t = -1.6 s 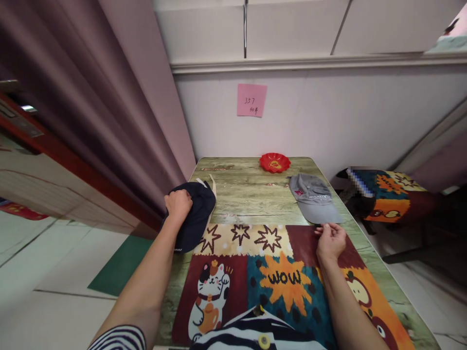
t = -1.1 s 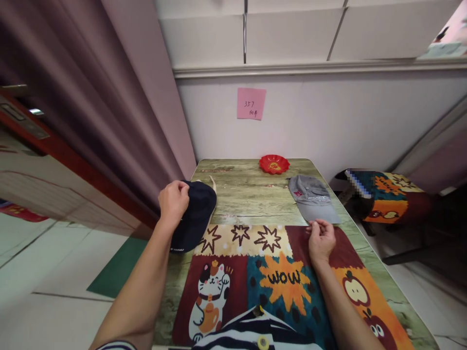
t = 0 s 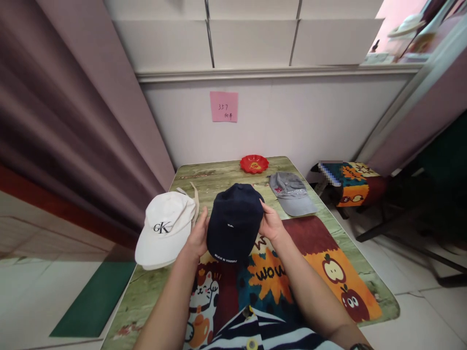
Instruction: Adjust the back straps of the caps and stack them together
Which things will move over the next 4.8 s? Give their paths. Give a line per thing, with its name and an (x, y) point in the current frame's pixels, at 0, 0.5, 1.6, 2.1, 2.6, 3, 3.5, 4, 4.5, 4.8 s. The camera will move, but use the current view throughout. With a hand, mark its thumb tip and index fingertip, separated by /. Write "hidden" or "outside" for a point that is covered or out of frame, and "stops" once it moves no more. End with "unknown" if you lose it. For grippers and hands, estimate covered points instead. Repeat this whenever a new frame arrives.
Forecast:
navy blue baseball cap: (235, 221) (237, 232) (243, 230) (243, 211) (240, 211) (240, 213) (241, 201) (244, 210) (245, 211) (246, 212)
left hand: (209, 208)/(225, 213) (209, 210)/(227, 202) (215, 208)/(231, 202) (228, 213)/(232, 205) (221, 205)/(236, 201) (224, 207)/(230, 201) (219, 196)/(223, 192) (211, 191)/(219, 191) (217, 193)/(221, 189) (224, 193)/(226, 189)
right hand: (257, 201)/(250, 200) (257, 205)/(252, 207) (263, 206)/(259, 204) (262, 201)/(254, 198) (260, 200)/(249, 201) (262, 200)/(253, 199) (269, 187)/(262, 186) (276, 182)/(269, 183) (275, 183)/(272, 178) (271, 181)/(269, 182)

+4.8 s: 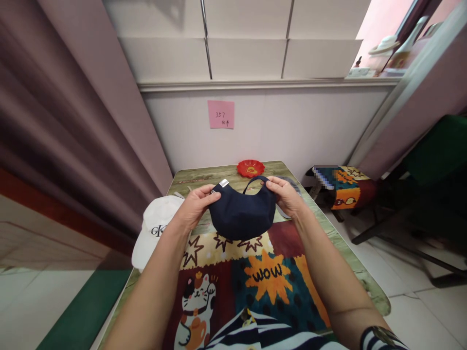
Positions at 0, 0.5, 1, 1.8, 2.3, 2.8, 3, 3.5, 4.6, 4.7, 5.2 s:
navy blue baseball cap: (242, 213) (235, 211) (234, 220) (236, 221) (236, 220) (234, 217) (228, 215) (227, 202) (240, 195) (240, 194) (236, 193)
left hand: (221, 195)/(223, 191) (223, 204)/(225, 199) (221, 224)/(222, 223) (231, 207)/(229, 201) (231, 207)/(229, 202) (221, 204)/(223, 196) (213, 201)/(216, 192) (247, 212)/(251, 207) (222, 209)/(220, 207) (226, 214)/(227, 208) (220, 213)/(226, 213)
right hand: (265, 183)/(263, 184) (261, 184)/(260, 183) (261, 198)/(257, 201) (245, 196)/(244, 202) (242, 198)/(241, 204) (253, 194)/(252, 199) (248, 201)/(247, 204) (247, 201)/(246, 211) (251, 209)/(255, 212) (251, 208)/(249, 210) (250, 209)/(250, 212)

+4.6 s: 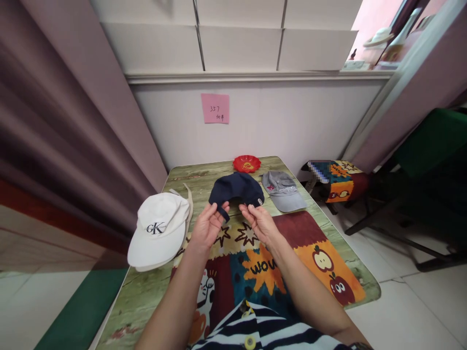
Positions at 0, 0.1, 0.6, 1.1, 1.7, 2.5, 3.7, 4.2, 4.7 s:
navy blue baseball cap: (236, 191) (236, 190) (232, 188) (225, 202) (234, 218) (222, 231) (233, 230) (235, 226) (232, 221)
left hand: (218, 205)/(216, 203) (223, 209)/(223, 204) (216, 209)/(222, 208) (251, 242)/(255, 241) (233, 210)/(234, 204) (213, 213)/(212, 215) (234, 208)/(230, 208) (234, 208)/(236, 204) (220, 207)/(217, 208)
right hand: (247, 204)/(252, 207) (247, 203)/(246, 205) (246, 204)/(247, 207) (253, 195)/(253, 195) (233, 204)/(235, 201) (237, 209)/(241, 221) (233, 206)/(234, 213) (235, 201)/(235, 204) (244, 199)/(239, 201)

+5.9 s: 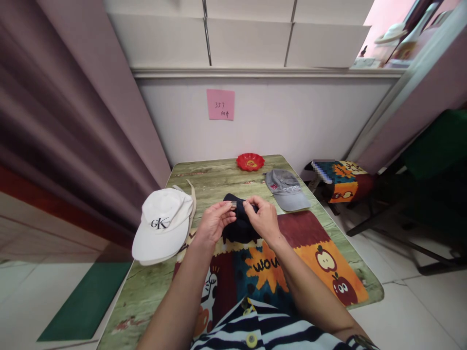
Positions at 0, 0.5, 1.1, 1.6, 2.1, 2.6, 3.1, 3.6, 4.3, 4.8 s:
left hand: (232, 205)/(231, 204) (233, 206)/(231, 205) (234, 208)/(231, 207) (236, 208)/(232, 208) (234, 207)/(231, 207) (238, 210)/(234, 205) (230, 204)/(225, 201) (226, 205)/(222, 202) (232, 206)/(229, 206) (226, 205)/(222, 206)
right hand: (245, 203)/(246, 209) (245, 205)/(243, 209) (244, 208)/(243, 212) (242, 208)/(243, 209) (245, 210)/(245, 213) (244, 210)/(244, 212) (251, 203)/(246, 208) (254, 208)/(251, 204) (234, 208)/(234, 205) (236, 208)/(235, 205)

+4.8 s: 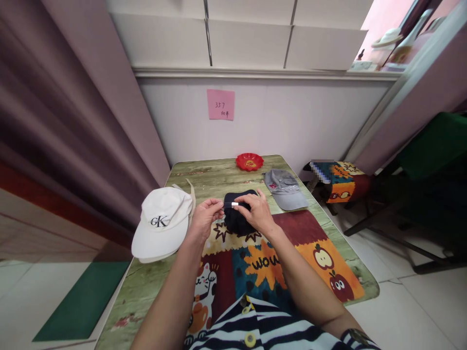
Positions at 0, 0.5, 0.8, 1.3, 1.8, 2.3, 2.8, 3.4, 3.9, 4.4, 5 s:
left hand: (226, 203)/(221, 204) (231, 205)/(234, 200) (236, 211)/(241, 207) (233, 206)/(233, 208) (232, 210)/(234, 208) (232, 209)/(235, 210) (233, 208)/(233, 210) (232, 207)/(231, 210) (236, 209)/(234, 208) (233, 208)/(227, 208) (232, 210)/(227, 211)
right hand: (235, 206)/(235, 204) (259, 197)/(252, 199) (253, 205)/(252, 211) (249, 210)/(249, 212) (250, 204)/(249, 213) (249, 205)/(250, 214) (245, 209)/(246, 214) (249, 205)/(251, 214) (243, 209)/(241, 211) (235, 214)/(235, 205) (233, 215)/(232, 210)

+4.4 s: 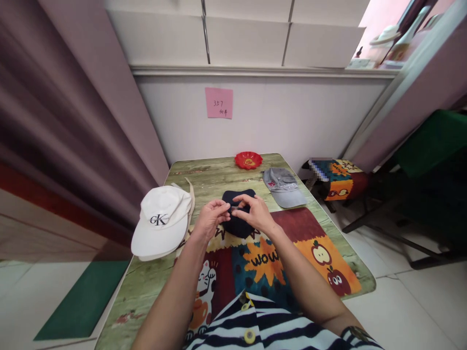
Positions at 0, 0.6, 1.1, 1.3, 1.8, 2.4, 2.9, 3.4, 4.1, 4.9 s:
navy blue baseball cap: (238, 215) (237, 215) (237, 216) (237, 215) (240, 215) (238, 218) (240, 218) (239, 220) (241, 225) (244, 219)
left hand: (231, 205)/(226, 206) (231, 208)/(225, 208) (222, 204)/(217, 205) (222, 205)/(217, 205) (237, 206)/(239, 207) (240, 207)/(236, 215) (234, 214)/(234, 208) (232, 219)/(231, 218) (238, 223)/(237, 218) (242, 225)/(243, 223)
right hand: (234, 211)/(234, 203) (232, 212)/(231, 208) (234, 210)/(235, 209) (234, 212)/(235, 203) (247, 205)/(246, 214) (240, 208)/(243, 217) (243, 208)/(244, 215) (242, 214)/(241, 216) (244, 220)/(239, 219) (248, 219)/(247, 223)

